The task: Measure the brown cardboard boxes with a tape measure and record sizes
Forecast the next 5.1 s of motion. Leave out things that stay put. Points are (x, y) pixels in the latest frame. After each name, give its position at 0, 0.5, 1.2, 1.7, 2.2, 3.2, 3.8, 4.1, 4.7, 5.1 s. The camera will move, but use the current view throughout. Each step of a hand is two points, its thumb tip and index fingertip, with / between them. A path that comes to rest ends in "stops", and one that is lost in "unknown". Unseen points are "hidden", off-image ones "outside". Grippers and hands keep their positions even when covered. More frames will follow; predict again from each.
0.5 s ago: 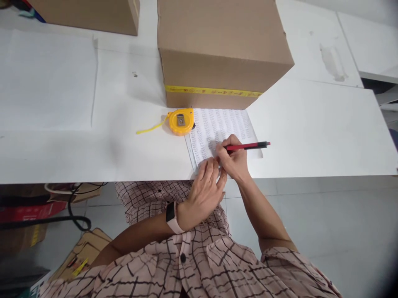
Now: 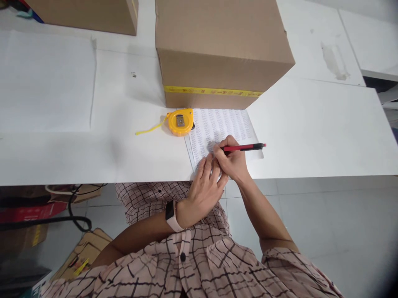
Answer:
red and black pen: (240, 148) (244, 147) (245, 146) (244, 145) (245, 145) (245, 145) (245, 145) (245, 145) (244, 143) (230, 138)
yellow tape measure: (180, 122) (180, 122) (180, 122) (180, 122) (180, 122) (180, 122) (180, 122) (180, 122) (180, 122) (190, 127)
left hand: (222, 183)/(225, 166) (221, 184)/(224, 167) (220, 184)/(224, 167) (220, 184)/(225, 167) (221, 185)/(224, 168) (221, 184)/(224, 168) (221, 184)/(224, 168) (221, 184)/(224, 169) (204, 156)/(205, 145) (200, 136)/(189, 115)
right hand: (215, 147)/(222, 153) (217, 146)/(224, 151) (218, 146)/(224, 151) (218, 147)/(224, 151) (219, 147)/(224, 151) (220, 148)/(225, 151) (219, 146)/(224, 151) (219, 146)/(224, 151) (251, 142)/(245, 130) (251, 137)/(243, 129)

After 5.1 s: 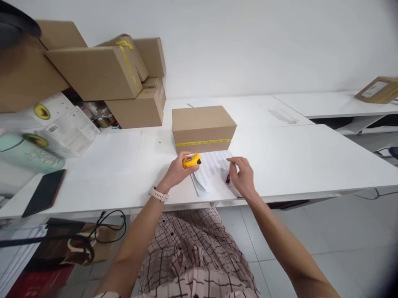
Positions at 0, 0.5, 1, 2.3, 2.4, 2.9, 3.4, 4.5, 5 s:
yellow tape measure: (192, 161) (187, 131) (154, 120) (212, 170) (209, 167) (211, 160) (166, 151) (204, 169) (207, 174)
brown cardboard box with yellow tape stripe: (203, 129) (203, 129) (203, 129) (203, 129) (203, 129) (203, 129) (203, 129) (195, 113) (195, 112)
left hand: (198, 165)/(191, 155) (191, 126)/(186, 123) (153, 112)/(153, 117) (213, 164)/(217, 163) (208, 159)/(214, 160) (209, 150)/(216, 157) (170, 148)/(166, 143) (209, 166)/(206, 163) (212, 172)/(208, 165)
right hand: (230, 162)/(225, 159) (221, 120)/(222, 123) (226, 112)/(229, 112) (194, 98)/(200, 103) (195, 100)/(201, 106) (205, 105)/(203, 111) (228, 103)/(222, 107) (207, 80)/(206, 97) (201, 89)/(208, 100)

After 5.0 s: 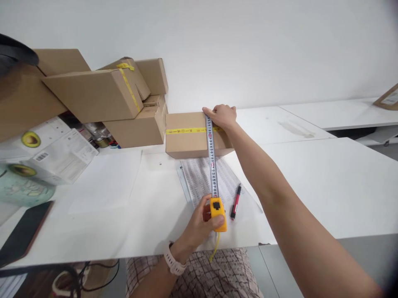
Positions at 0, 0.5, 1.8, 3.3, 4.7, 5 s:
red and black pen: (236, 201) (236, 201) (236, 201) (260, 227) (236, 221) (238, 220)
yellow tape measure: (217, 214) (214, 218) (217, 236) (191, 206) stops
brown cardboard box with yellow tape stripe: (198, 134) (199, 134) (199, 156) stops
left hand: (224, 215)/(217, 199) (222, 223)/(215, 203) (225, 261)/(212, 219) (213, 255)/(219, 237) (215, 247)/(216, 237) (215, 247)/(216, 237)
right hand: (204, 108)/(213, 119) (209, 102)/(212, 117) (221, 180)/(226, 192) (243, 204)/(238, 207) (211, 217)/(222, 227) (212, 217)/(223, 226)

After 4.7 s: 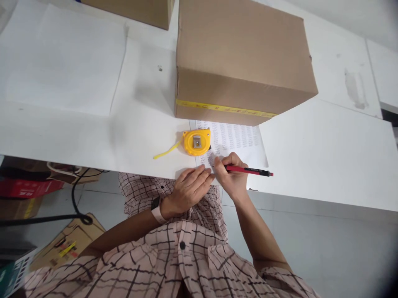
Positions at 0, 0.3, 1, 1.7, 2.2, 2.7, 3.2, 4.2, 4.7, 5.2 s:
red and black pen: (245, 170) (247, 169) (248, 169) (250, 167) (247, 167) (248, 167) (261, 161) (293, 183) stops
yellow tape measure: (197, 142) (197, 142) (197, 142) (197, 142) (197, 142) (197, 142) (197, 142) (190, 36) (153, 12) outside
left hand: (210, 182)/(214, 175) (210, 182)/(214, 175) (210, 183)/(215, 176) (210, 183)/(214, 176) (210, 183)/(215, 176) (210, 183)/(215, 176) (210, 183)/(216, 177) (216, 5)/outside unknown
right hand: (216, 158)/(225, 170) (217, 158)/(225, 169) (219, 157)/(226, 168) (221, 157)/(228, 168) (219, 157)/(227, 168) (221, 157)/(228, 168) (257, 151)/(254, 145) outside/(392, 24) (299, 33)/(297, 43) (289, 37)/(287, 59)

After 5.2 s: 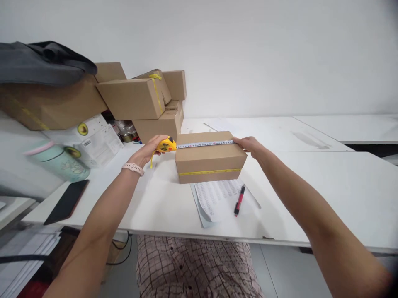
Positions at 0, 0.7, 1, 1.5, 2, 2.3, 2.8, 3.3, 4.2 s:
yellow tape measure: (166, 146) (235, 231) (236, 223) (181, 186) (177, 152) (211, 189) (219, 215) (220, 219) (221, 235)
brown cardboard box with yellow tape stripe: (209, 156) (209, 156) (209, 156) (209, 156) (215, 143) (211, 140) (210, 140) (210, 140) (209, 155)
left hand: (170, 135)/(168, 139) (236, 219)/(230, 197) (236, 207)/(232, 197) (185, 185)/(177, 176) (179, 143)/(177, 143) (214, 185)/(208, 178) (221, 212)/(219, 202) (224, 224)/(219, 206) (227, 250)/(223, 222)
right hand: (231, 139)/(237, 145) (206, 127)/(213, 130) (209, 132)/(214, 135) (248, 134)/(238, 139) (228, 123)/(233, 128) (226, 116)/(223, 125) (219, 114)/(223, 126) (219, 113)/(223, 125) unknown

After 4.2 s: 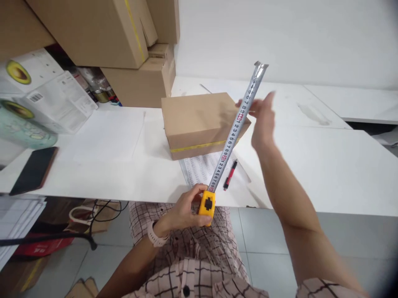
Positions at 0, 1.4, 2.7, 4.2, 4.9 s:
yellow tape measure: (207, 207) (206, 164) (202, 162) stops
left hand: (212, 220)/(211, 194) (203, 169)/(214, 159) (211, 203)/(208, 192) stops

